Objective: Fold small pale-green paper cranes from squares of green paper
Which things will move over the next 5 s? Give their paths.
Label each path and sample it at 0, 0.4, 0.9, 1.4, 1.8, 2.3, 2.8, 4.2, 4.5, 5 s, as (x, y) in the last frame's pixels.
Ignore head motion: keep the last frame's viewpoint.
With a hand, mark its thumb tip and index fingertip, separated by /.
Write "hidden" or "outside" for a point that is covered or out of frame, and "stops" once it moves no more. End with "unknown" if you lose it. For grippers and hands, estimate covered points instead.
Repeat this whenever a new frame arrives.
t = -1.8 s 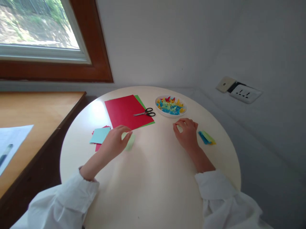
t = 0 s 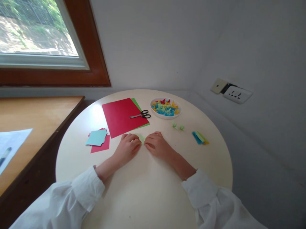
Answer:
pale-green paper sheet: (142, 139) (143, 140) (145, 142) (145, 141) (145, 141) (145, 142) stops
left hand: (140, 144)/(141, 145) (139, 144)/(141, 145) (140, 149)/(141, 151) (135, 149)/(140, 151) (138, 156)/(144, 149) (141, 158)/(145, 148) (151, 173)/(154, 157) (153, 174)/(155, 157) stops
right hand: (145, 144)/(144, 146) (150, 143)/(148, 144) (149, 148)/(148, 151) (149, 143)/(150, 148) (149, 140)/(148, 143) (149, 140)/(148, 143) (149, 141)/(148, 144) (149, 141)/(148, 144) (149, 141)/(148, 144) (150, 140)/(149, 141)

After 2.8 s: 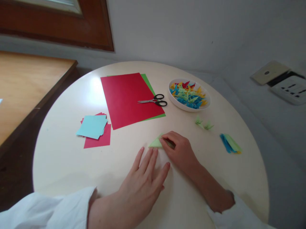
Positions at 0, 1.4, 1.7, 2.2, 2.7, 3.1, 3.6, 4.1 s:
left hand: (163, 183)/(169, 162) (167, 185)/(169, 162) (166, 185)/(168, 162) (168, 185)/(168, 162) (168, 185)/(168, 162) (168, 182)/(166, 159) (166, 170)/(161, 146) (164, 169)/(162, 146)

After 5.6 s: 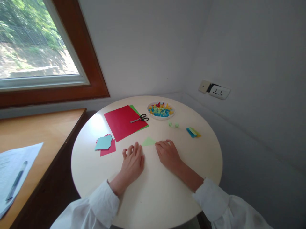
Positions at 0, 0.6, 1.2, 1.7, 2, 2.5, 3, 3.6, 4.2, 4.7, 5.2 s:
pale-green paper sheet: (149, 142) (149, 143) (137, 134) (128, 130) (123, 128) (124, 121) (124, 90) (134, 89) (137, 93) (134, 95) (134, 95)
black-handled scissors: (140, 119) (140, 119) (140, 119) (139, 120) (140, 119) (140, 118) (149, 89) (155, 88) (159, 86) (158, 87) (160, 88)
left hand: (141, 155)/(141, 148) (143, 147)/(144, 145) (138, 136)/(135, 135) (127, 131)/(126, 135) (123, 129)/(122, 134) (121, 121)/(114, 118) (125, 95)/(122, 92) (135, 93)/(125, 83) (136, 90)/(130, 86) (128, 89)/(126, 90) (130, 94)/(130, 92)
right hand: (157, 148)/(155, 148) (153, 145)/(149, 140) (142, 138)/(141, 135) (145, 119)/(140, 117) (142, 121)/(143, 118) (141, 119)/(143, 118) (138, 99)/(140, 100) (138, 96)/(143, 98) (140, 93)/(145, 96) (136, 98)/(143, 98) (139, 97)/(144, 97)

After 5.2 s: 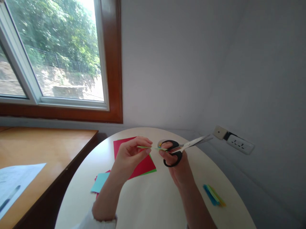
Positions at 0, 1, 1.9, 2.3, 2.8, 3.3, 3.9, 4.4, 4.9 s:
pale-green paper sheet: (154, 148) (147, 140) (151, 139) (137, 128) stops
black-handled scissors: (183, 148) (174, 146) (174, 146) (163, 145) (149, 155) (147, 155) stops
left hand: (151, 149)/(151, 147) (156, 149)/(152, 154) (155, 148)/(152, 157) (142, 137)/(142, 147) (138, 137)/(140, 145) (140, 138)/(140, 146) stops
right hand: (159, 150)/(163, 150) (156, 150)/(159, 152) (157, 150)/(161, 154) (159, 150)/(156, 163) (146, 160)/(149, 172) (144, 161)/(148, 172) stops

